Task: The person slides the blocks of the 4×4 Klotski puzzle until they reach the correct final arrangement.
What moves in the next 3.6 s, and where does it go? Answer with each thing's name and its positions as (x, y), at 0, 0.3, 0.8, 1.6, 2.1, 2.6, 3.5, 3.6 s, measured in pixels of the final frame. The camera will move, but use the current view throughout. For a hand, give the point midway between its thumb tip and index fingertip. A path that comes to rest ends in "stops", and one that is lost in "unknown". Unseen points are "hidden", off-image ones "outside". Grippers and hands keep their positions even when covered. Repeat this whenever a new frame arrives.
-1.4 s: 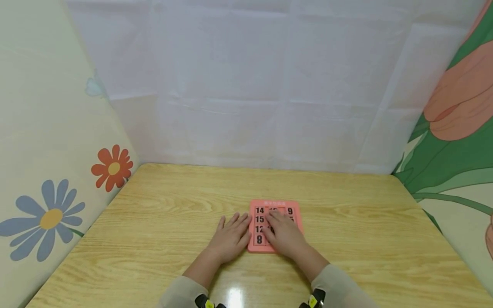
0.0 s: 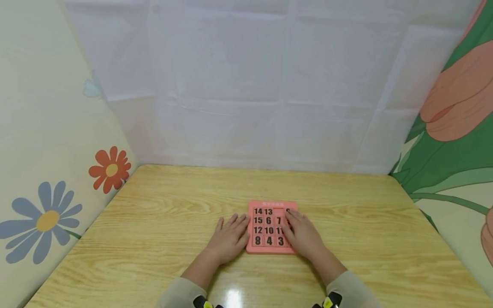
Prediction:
pink number 9 tile: (289, 211) (286, 211) (280, 212) stops

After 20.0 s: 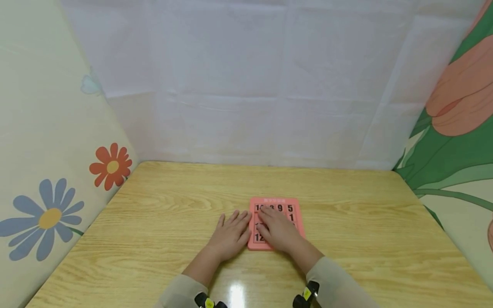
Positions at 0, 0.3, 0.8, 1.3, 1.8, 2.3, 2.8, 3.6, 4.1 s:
pink number 13 tile: (270, 207) (270, 207) (270, 207) (270, 207) (269, 208) (267, 208) (263, 208) stops

